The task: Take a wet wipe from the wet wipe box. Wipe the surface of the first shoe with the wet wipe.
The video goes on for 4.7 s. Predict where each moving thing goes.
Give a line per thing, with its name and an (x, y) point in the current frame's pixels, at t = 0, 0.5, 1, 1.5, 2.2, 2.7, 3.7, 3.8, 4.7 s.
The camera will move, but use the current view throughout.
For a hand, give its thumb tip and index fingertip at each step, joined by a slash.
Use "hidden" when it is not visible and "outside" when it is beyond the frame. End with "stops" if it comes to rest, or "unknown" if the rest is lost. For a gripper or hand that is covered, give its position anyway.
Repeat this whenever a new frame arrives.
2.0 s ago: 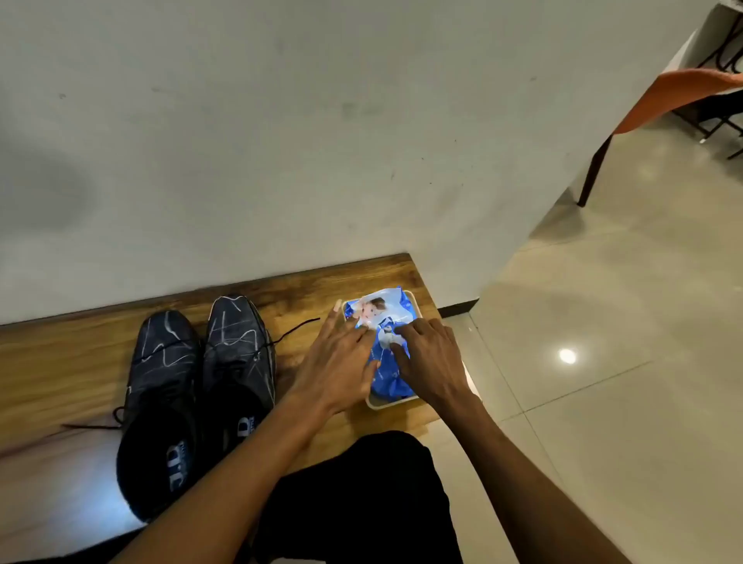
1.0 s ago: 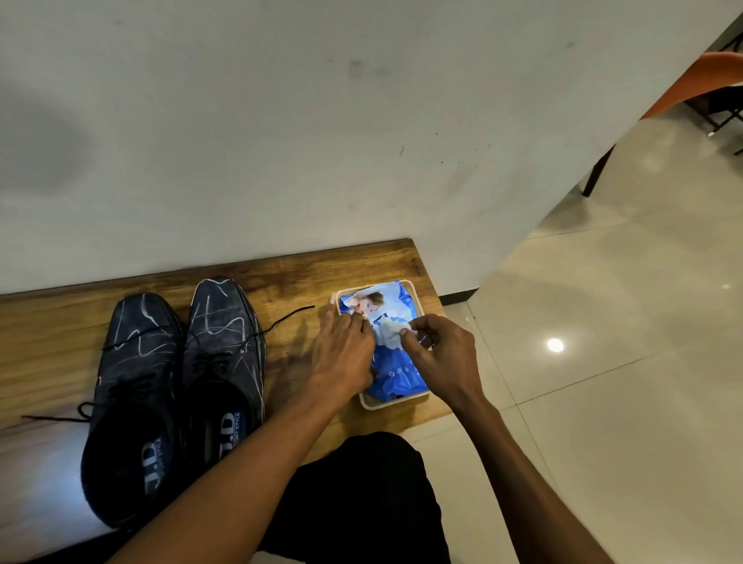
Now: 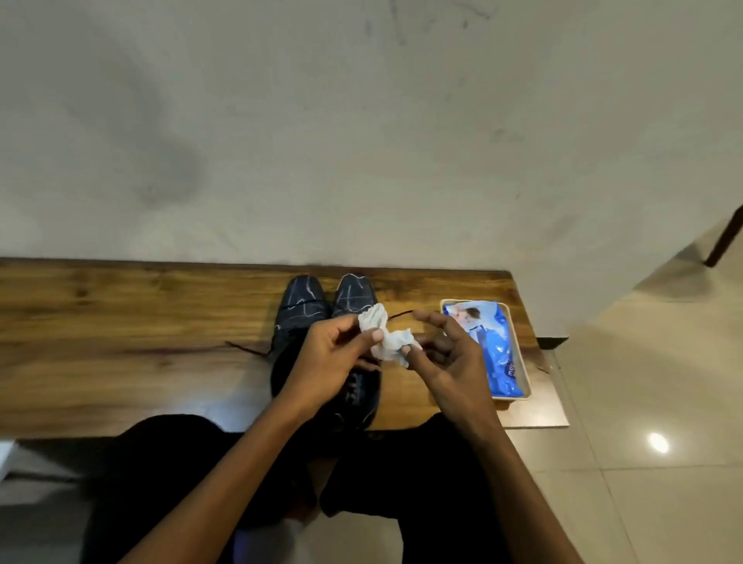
white wet wipe: (388, 337) (307, 345) (328, 324) (327, 308) (324, 314) (313, 301) (290, 244) (284, 245) (255, 297)
black lace-up shoe with white markings: (298, 326) (298, 326) (298, 326) (295, 343) (293, 334) (283, 303) (270, 303) (261, 305) (248, 315)
left hand: (381, 334)/(384, 322) (302, 340)/(301, 334) (292, 305)/(299, 306) (318, 341)/(322, 366) (302, 334)/(313, 343) (256, 311)/(291, 293) (221, 313)/(268, 288) (227, 312)/(271, 286) (222, 308)/(277, 297)
right hand: (404, 346)/(412, 315) (309, 338)/(305, 329) (332, 320)/(330, 305) (335, 299)/(326, 286) (333, 305)/(320, 293) (323, 301)/(314, 281) (320, 262)/(303, 235) (313, 264)/(294, 239) (283, 320)/(258, 300)

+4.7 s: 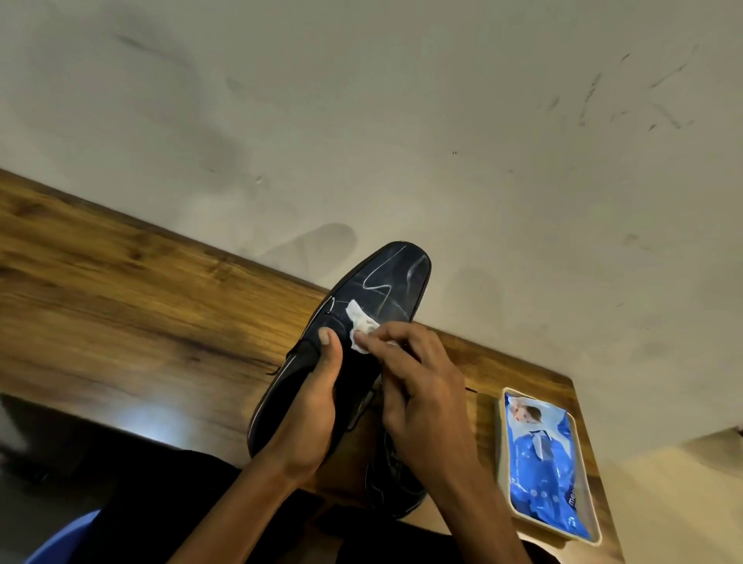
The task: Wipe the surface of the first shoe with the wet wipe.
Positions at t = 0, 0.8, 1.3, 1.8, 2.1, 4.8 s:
white wet wipe: (362, 326) (421, 280) (432, 273) (440, 276) (369, 304) hidden
black lace-up shoe with white markings: (345, 343) (343, 349) (346, 357) (338, 361) (328, 362) hidden
left hand: (336, 328)/(407, 337) (353, 343)/(354, 373) (376, 365)/(351, 418) (392, 390)/(345, 429) (380, 392)/(347, 438) unknown
right hand: (386, 363)/(365, 330) (447, 315)/(431, 288) (451, 308)/(440, 282) (460, 311)/(449, 282) (389, 343)/(374, 307) unknown

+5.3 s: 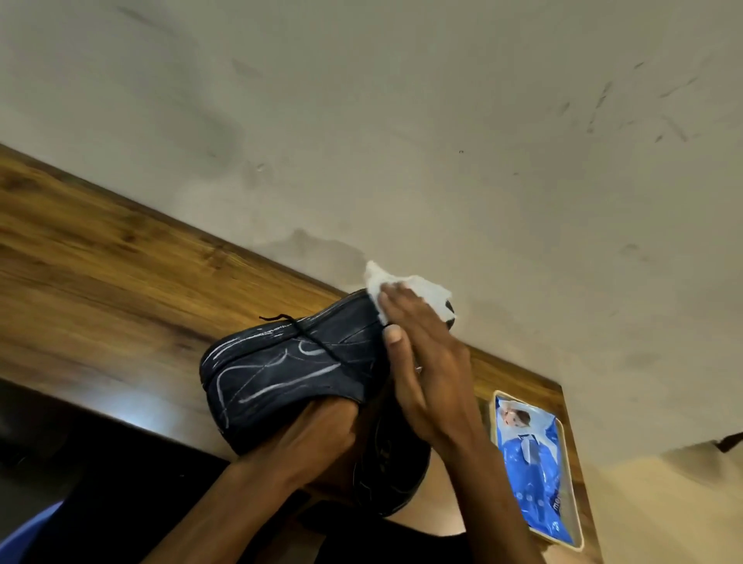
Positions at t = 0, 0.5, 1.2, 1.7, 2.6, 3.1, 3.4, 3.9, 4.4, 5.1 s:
white wet wipe: hidden (407, 298) (395, 298) (425, 275) (415, 274) (414, 273) (411, 275) (410, 248) (348, 341) (350, 322)
black lace-up shoe with white markings: hidden (314, 355) (324, 342) (335, 350) (336, 347) (345, 353) (341, 355) (342, 359) (319, 330) (317, 350)

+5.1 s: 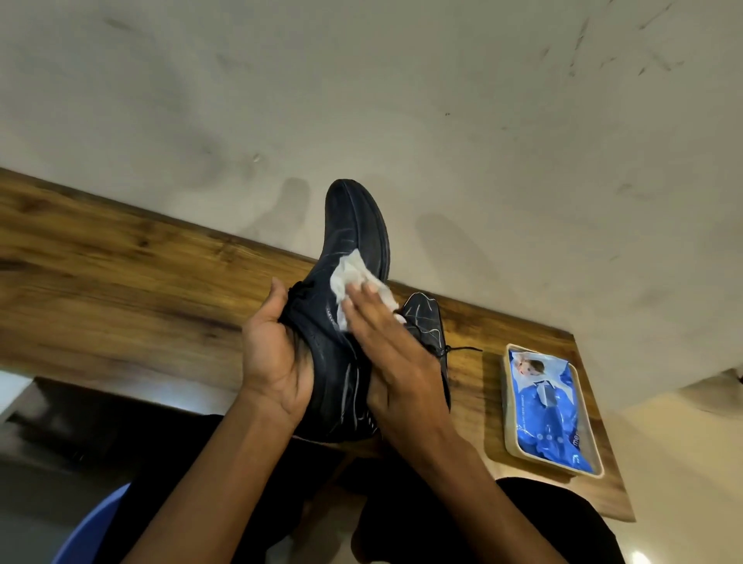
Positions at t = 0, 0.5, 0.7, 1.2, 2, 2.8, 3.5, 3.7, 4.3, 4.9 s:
white wet wipe: (360, 287) (350, 307) (375, 253) (356, 293) (392, 244) (401, 259) (383, 243) (394, 241) (399, 266) (384, 311)
black lace-up shoe with white markings: (333, 316) (345, 298) (351, 316) (334, 305) (351, 303) (357, 278) (356, 289) (362, 293) (377, 302) (363, 303)
left hand: (285, 279)/(350, 276) (293, 266)/(359, 278) (302, 268)/(359, 266) (303, 267)/(354, 267) (334, 274)/(366, 266) (365, 294)/(382, 281) (355, 290)/(362, 303) (364, 292)/(369, 305) (386, 296)/(373, 323) (329, 279)/(366, 287)
right hand: (376, 346)/(352, 297) (353, 372)/(327, 326) (382, 319)/(365, 267) (345, 356)/(345, 300) (362, 299)/(389, 246) (356, 357)/(394, 272) (377, 315)/(372, 258) (390, 301)/(384, 254) (423, 291)/(405, 259) (399, 337)/(388, 303)

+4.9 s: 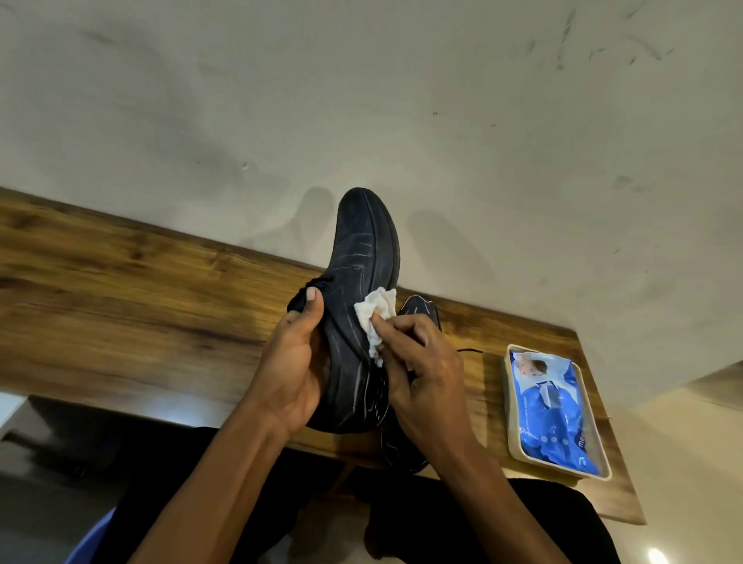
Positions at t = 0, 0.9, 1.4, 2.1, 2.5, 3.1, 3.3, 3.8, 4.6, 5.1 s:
white wet wipe: (375, 317) (352, 344) (349, 300) (370, 269) (336, 376) (367, 354) (360, 375) (364, 358) (336, 352) (337, 341)
black lace-up shoe with white markings: (353, 310) (342, 307) (354, 303) (355, 327) (330, 305) (333, 314) (323, 313) (324, 338) (317, 329) (317, 317)
left hand: (317, 288)/(356, 294) (296, 284)/(343, 286) (314, 293)/(367, 302) (312, 296)/(361, 298) (284, 288)/(328, 286) (286, 293)/(324, 292) (276, 294)/(309, 288) (290, 299)/(314, 296) (317, 297)/(323, 338) (321, 308)/(342, 331)
right hand: (391, 343)/(379, 309) (377, 367)/(357, 332) (365, 330)/(354, 304) (391, 300)/(377, 268) (367, 400)/(337, 371) (391, 376)/(372, 350) (379, 392)/(364, 368) (370, 368)/(359, 337) (353, 374)/(345, 328) (352, 373)/(349, 322)

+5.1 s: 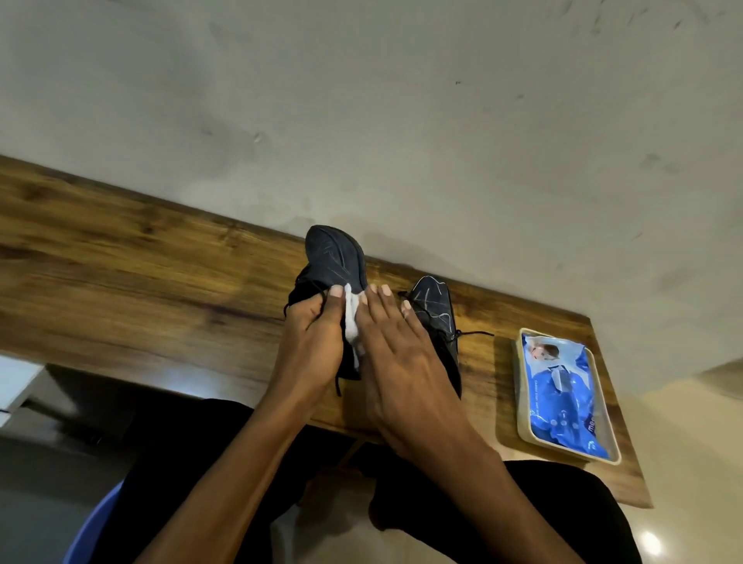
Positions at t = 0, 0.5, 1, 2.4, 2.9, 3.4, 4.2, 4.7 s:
white wet wipe: (352, 317) (362, 300) (373, 312) (353, 288) (340, 291) (370, 293) (390, 286) (416, 299)
black lace-up shoe with white markings: (331, 293) (346, 291) (361, 310) (318, 293) (329, 293) (350, 297) (363, 297) (374, 310)
left hand: (335, 284)/(356, 308) (346, 279)/(370, 310) (362, 281)/(377, 320) (378, 331)/(379, 284) (370, 335)/(368, 286) (368, 321)/(367, 271) (361, 317)/(364, 266) (354, 312)/(362, 270)
right hand: (366, 350)/(363, 299) (369, 294)/(361, 259) (384, 329)/(377, 307) (372, 306)/(357, 262) (367, 310)/(362, 271) (392, 316)/(384, 268) (416, 286)/(408, 258) (434, 299)/(413, 273)

